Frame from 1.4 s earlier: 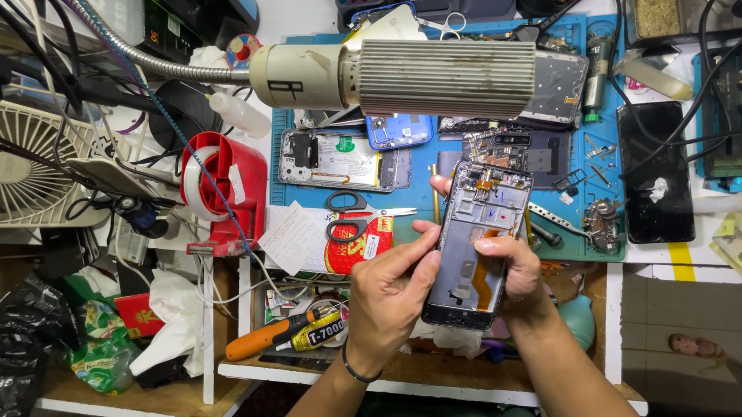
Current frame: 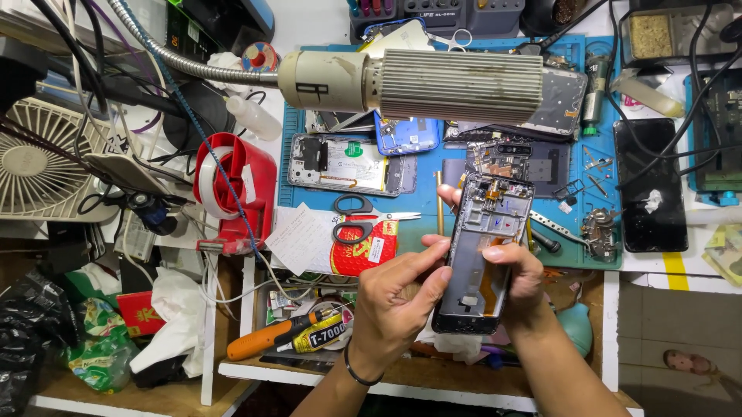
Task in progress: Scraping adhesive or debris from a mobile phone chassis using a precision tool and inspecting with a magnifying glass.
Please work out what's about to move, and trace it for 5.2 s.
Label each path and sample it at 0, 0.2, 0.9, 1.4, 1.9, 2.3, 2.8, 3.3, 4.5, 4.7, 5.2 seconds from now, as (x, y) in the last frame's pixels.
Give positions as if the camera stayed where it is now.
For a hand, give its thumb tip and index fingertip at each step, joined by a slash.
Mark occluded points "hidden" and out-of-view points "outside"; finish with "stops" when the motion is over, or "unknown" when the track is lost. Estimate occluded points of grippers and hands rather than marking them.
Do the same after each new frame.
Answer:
open phone chassis: (483, 254) (479, 252) (477, 253) (478, 254) (478, 251) (475, 249) (468, 250) (480, 243) stops
left hand: (447, 274)/(446, 240) (443, 270)/(442, 237) (434, 234)/(443, 231) (434, 229)/(440, 238) (435, 229)/(439, 244) (433, 226)/(439, 240) (436, 231)/(440, 207) (444, 227)/(448, 208) (443, 231)/(450, 204) (445, 232)/(449, 207) (439, 220)/(444, 213)
right hand: (489, 253)/(452, 192) (484, 249)/(451, 190) (475, 253)/(437, 193) (473, 250)/(438, 197) (478, 252)/(438, 199) (476, 248)/(433, 194) (468, 248)/(439, 215) (481, 238)/(449, 183) (477, 244)/(443, 188) stops

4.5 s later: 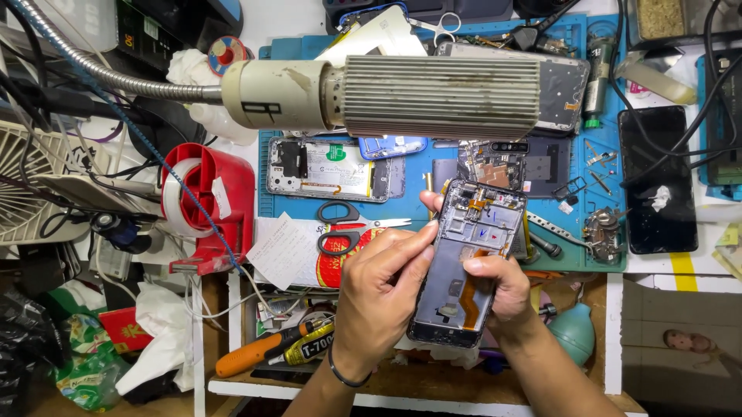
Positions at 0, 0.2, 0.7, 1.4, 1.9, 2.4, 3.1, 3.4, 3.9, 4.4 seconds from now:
open phone chassis: (467, 264) (468, 265) (471, 265) (477, 268) (487, 261) (515, 234) (534, 249) (545, 256) (548, 281) (529, 268)
left hand: (430, 251)/(437, 220) (432, 252)/(437, 223) (426, 238)/(432, 228) (435, 235)/(442, 245) (442, 241)/(444, 211) (393, 260)/(379, 285) (405, 400)/(418, 391) (417, 382)/(429, 371) (411, 318)/(411, 320) (416, 320)/(415, 319)
right hand: (468, 263)/(431, 197) (471, 262)/(432, 200) (468, 265)/(435, 197) (478, 269)/(439, 201) (491, 261)/(452, 185) (513, 242)/(493, 163) (534, 258)/(488, 236) (542, 263)/(507, 239) (556, 298)/(497, 240) (531, 289)/(489, 211)

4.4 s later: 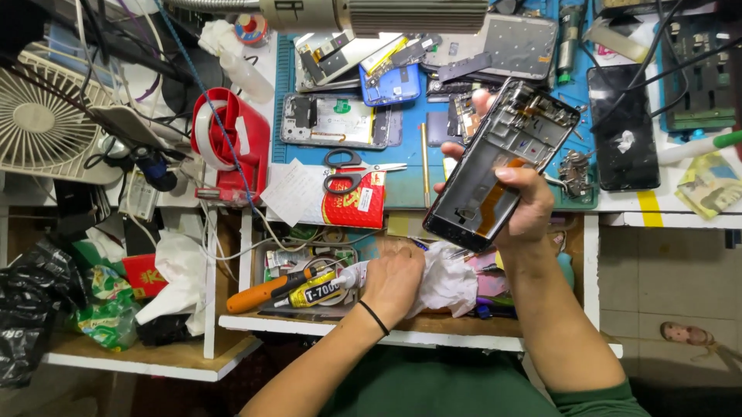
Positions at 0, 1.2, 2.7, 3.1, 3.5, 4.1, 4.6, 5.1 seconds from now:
open phone chassis: (502, 166) (510, 161) (478, 150) (473, 145) (473, 148) (470, 154) stops
yellow magnifying glass: hidden hidden (420, 180) (421, 197) (419, 207) (420, 213) (424, 225) (422, 222)
crumpled white tissue: (445, 279) (451, 280) (428, 203) hidden hidden hidden hidden hidden
left hand: (412, 266)/(411, 266) (404, 280)/(410, 279) (400, 192)/(390, 167) (392, 188)/(374, 177) (388, 195)/(371, 185) (384, 202)/(371, 185) (386, 214)/(370, 199) (387, 211)/(370, 197)
right hand: (502, 179)/(470, 123) (507, 172)/(487, 100) (475, 161)/(449, 114) (460, 154)/(445, 118) (462, 157)/(451, 122) (464, 163)/(455, 125) (459, 158)/(446, 125) (463, 163)/(453, 126)

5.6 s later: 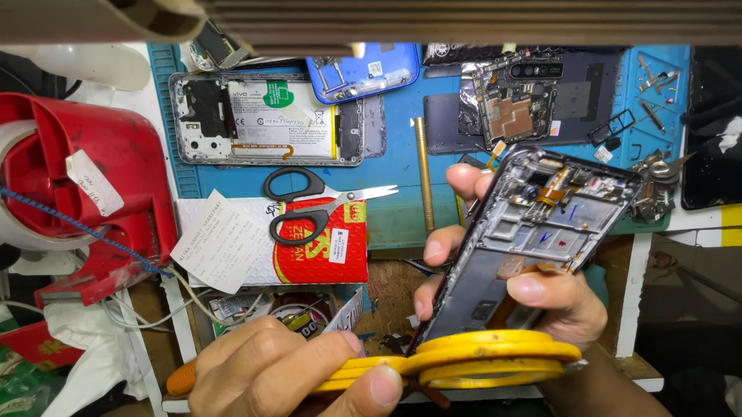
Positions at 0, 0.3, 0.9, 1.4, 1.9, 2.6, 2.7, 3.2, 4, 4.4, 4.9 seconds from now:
open phone chassis: (527, 257) (506, 265) (505, 263) (508, 255) (504, 246) (502, 242) (503, 242) (504, 241) (502, 265) (491, 269) (486, 270)
yellow magnifying glass: (452, 364) (428, 344) (431, 345) (430, 353) (432, 350) (431, 345) (428, 336) (429, 334) (431, 338) (443, 347) (423, 315)
left hand: (389, 359)/(349, 340) (372, 348)/(334, 328) (371, 344)/(336, 328) (368, 353)/(337, 332) (372, 351)/(341, 328) (374, 344)/(338, 328) (376, 336)/(340, 322) (378, 336)/(340, 322) (403, 318)/(374, 314) (427, 350)/(400, 264) (415, 327)/(398, 259)
right hand: (519, 283)/(461, 174) (499, 296)/(428, 196) (499, 297)/(428, 196) (498, 281)/(436, 179) (498, 269)/(446, 165) (494, 263)/(449, 159) (494, 263)/(449, 159) (498, 265)/(448, 159) (488, 288)/(436, 178) (481, 294)/(428, 184) (479, 291)/(424, 183)

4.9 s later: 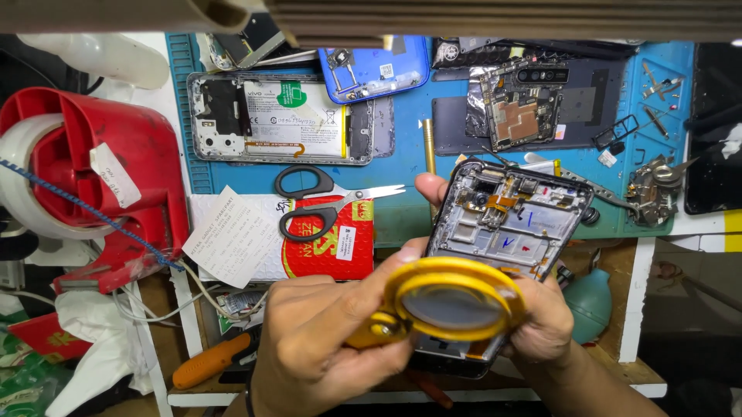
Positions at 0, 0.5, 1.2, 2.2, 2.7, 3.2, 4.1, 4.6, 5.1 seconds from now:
open phone chassis: (493, 264) (529, 263) (525, 282) (526, 301) (517, 305) (530, 303) (523, 299) (522, 298) (511, 295)
yellow magnifying glass: (431, 308) (335, 335) (385, 327) (396, 336) stops
left hand: (423, 319)/(409, 251) (335, 378)/(310, 333) (388, 361)/(363, 331) (458, 304)/(462, 296) (453, 309)/(460, 296) (475, 303)/(479, 297) (469, 297)/(466, 286) (473, 308)/(474, 297) (451, 275)/(451, 272)
right hand: (487, 282)/(434, 182) (533, 275)/(483, 153) (537, 303)/(465, 167) (530, 327)/(463, 198) (514, 334)/(457, 207) (523, 328)/(465, 206) (524, 324)/(459, 199) (529, 315)/(465, 204) (522, 304)/(445, 199)

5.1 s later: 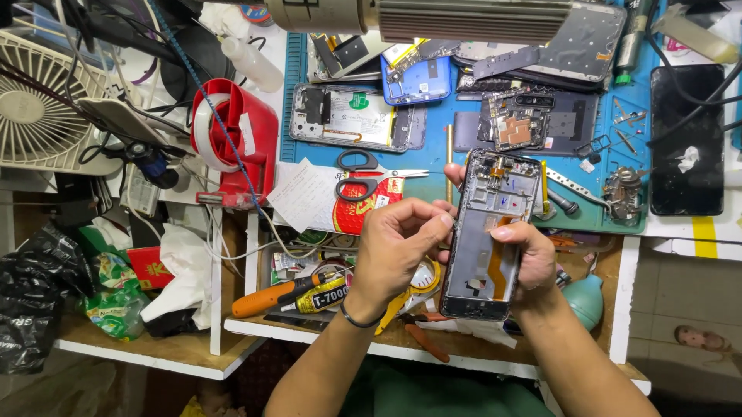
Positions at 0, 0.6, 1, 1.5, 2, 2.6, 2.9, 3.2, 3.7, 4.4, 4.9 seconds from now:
open phone chassis: (492, 235) (491, 230) (497, 234) (498, 235) (493, 232) (496, 232) (496, 228) (506, 221) (500, 214) (503, 215) (510, 217)
left hand: (451, 218)/(452, 221) (451, 213)/(455, 214) (454, 222)/(458, 223) (452, 227)/(458, 230) (449, 212)/(455, 219) (431, 201)/(439, 208) (431, 154)/(435, 159) (488, 69)/(504, 84) (480, 88)/(447, 41) (483, 77)/(482, 82) (480, 131)/(458, 152)
right hand: (496, 235)/(453, 170) (499, 230)/(460, 160) (501, 243)/(463, 169) (500, 244)/(466, 174) (496, 236)/(462, 168) (502, 236)/(463, 164) (503, 234)/(474, 160) (514, 226)/(496, 150) (506, 208)/(484, 154) (511, 210)/(488, 157) (516, 210)/(487, 152)

